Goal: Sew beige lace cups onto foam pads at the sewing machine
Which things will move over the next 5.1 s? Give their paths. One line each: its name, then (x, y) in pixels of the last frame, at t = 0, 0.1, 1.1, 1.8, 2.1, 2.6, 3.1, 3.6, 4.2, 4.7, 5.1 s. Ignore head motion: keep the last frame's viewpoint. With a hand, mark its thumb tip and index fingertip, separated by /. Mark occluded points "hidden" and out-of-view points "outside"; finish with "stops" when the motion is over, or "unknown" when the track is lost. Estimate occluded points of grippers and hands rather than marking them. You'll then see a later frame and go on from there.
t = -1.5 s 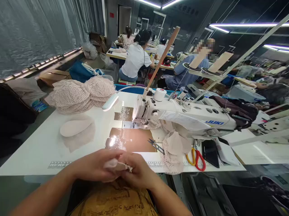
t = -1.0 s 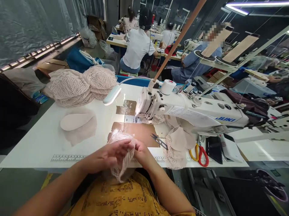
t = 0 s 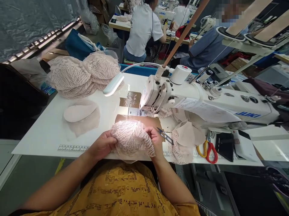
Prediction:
beige lace cup with foam pad: (131, 140) (131, 138) (125, 147) (126, 148) (127, 148) (116, 133) (123, 120) (128, 121) (128, 115) (127, 114) (127, 113)
left hand: (119, 141)/(121, 138) (120, 138)/(121, 134) (118, 147)/(123, 127) (128, 138)/(129, 138) (129, 134)/(130, 138) (110, 115)/(111, 116) (134, 120)/(135, 123) (140, 129)/(135, 134) (139, 118)/(141, 117) (138, 117)/(141, 114) (135, 115)/(137, 109)
right hand: (143, 132)/(143, 133) (151, 129)/(141, 137) (128, 143)/(128, 139) (131, 133)/(133, 139) (132, 134)/(134, 138) (139, 137)/(137, 130) (149, 127)/(143, 124) (143, 126)/(138, 124) (145, 124)/(139, 118) stops

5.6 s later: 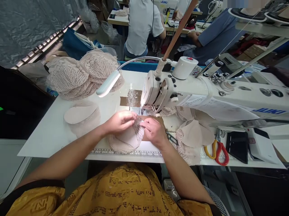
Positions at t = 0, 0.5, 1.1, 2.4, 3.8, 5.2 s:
beige lace cup with foam pad: (126, 136) (127, 135) (131, 135) (124, 122) (123, 123) (124, 117)
left hand: (134, 123)/(138, 122) (138, 122)/(129, 116) (138, 125)/(140, 125) (138, 127)/(136, 127) (135, 131)/(140, 130) (134, 119)/(142, 116)
right hand: (147, 126)/(139, 125) (146, 126)/(139, 125) (149, 125)/(143, 126) (149, 122)/(143, 121) (147, 137)/(140, 133) (147, 127)/(141, 126)

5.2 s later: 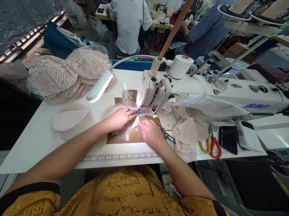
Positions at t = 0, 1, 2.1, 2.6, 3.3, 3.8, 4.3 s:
beige lace cup with foam pad: (120, 119) (120, 111) (118, 114) (123, 128) (123, 127) (123, 124) (123, 122)
left hand: (130, 121)/(138, 117) (132, 118)/(138, 117) (129, 117)/(131, 112) (134, 122)/(136, 119) (135, 124)/(138, 117) (132, 121)/(134, 117) (134, 125)/(137, 117)
right hand: (144, 128)/(138, 127) (143, 123)/(137, 117) (144, 120)/(139, 117) (145, 120)/(140, 117) (143, 121)/(139, 118) (136, 130)/(135, 132) (142, 123)/(138, 118)

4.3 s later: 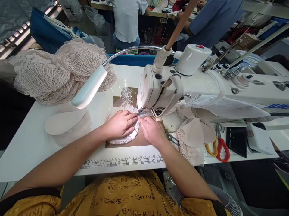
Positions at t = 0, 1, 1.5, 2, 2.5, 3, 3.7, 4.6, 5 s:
beige lace cup with foam pad: (123, 124) (122, 119) (123, 119) (123, 119) (123, 118) (124, 116) (123, 114) stops
left hand: (135, 127)/(138, 118) (112, 109)/(112, 112) (125, 118)/(126, 113) (125, 118)/(126, 113) (125, 116)/(125, 109) (124, 113)/(124, 107) (122, 112)/(122, 105) (117, 119)/(115, 121) (134, 124)/(139, 121)
right hand: (143, 124)/(138, 119) (135, 132)/(133, 128) (146, 125)/(140, 124) (146, 124)/(139, 120) (144, 124)/(138, 117) (145, 124)/(138, 118) (143, 124)/(136, 120) (145, 124)/(137, 119) (144, 125)/(137, 121)

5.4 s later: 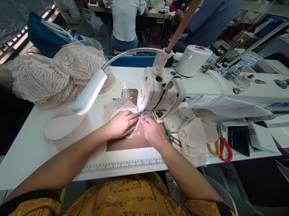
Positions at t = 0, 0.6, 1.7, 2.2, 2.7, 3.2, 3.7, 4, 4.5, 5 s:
beige lace cup with foam pad: (122, 115) (119, 115) (120, 115) (120, 113) (120, 113) (120, 112) (120, 108) (119, 107) (113, 107) (109, 104)
beige lace cup with foam pad: (67, 128) (67, 128) (67, 128) (67, 128) (67, 128) (67, 128) (67, 128) (67, 128) (67, 128) (63, 132)
left hand: (136, 127)/(140, 119) (137, 125)/(139, 115) (136, 129)/(139, 125) (134, 123)/(134, 125) (133, 125)/(131, 126) (135, 128)/(139, 124) (134, 121)/(138, 116) (132, 117)/(135, 112) (127, 113)/(128, 106) (58, 125)/(52, 123)

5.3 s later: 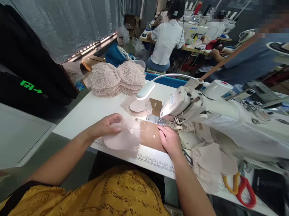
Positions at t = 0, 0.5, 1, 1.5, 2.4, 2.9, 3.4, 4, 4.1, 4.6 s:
beige lace cup with foam pad: (122, 137) (146, 139) (147, 138) (146, 136) (144, 129) (144, 128) (143, 125) stops
left hand: (121, 127)/(124, 123) (151, 123)/(153, 121) (155, 133)/(159, 127) (156, 134)/(159, 124) (155, 131)/(157, 129) (154, 129)/(157, 126) (154, 128)/(160, 129) (153, 127)/(159, 126) stops
right hand: (162, 131)/(157, 126) (157, 134)/(156, 136) (159, 131)/(158, 125) (160, 130)/(158, 126) (164, 131)/(159, 127) (163, 131)/(157, 128) (163, 131)/(157, 126) stops

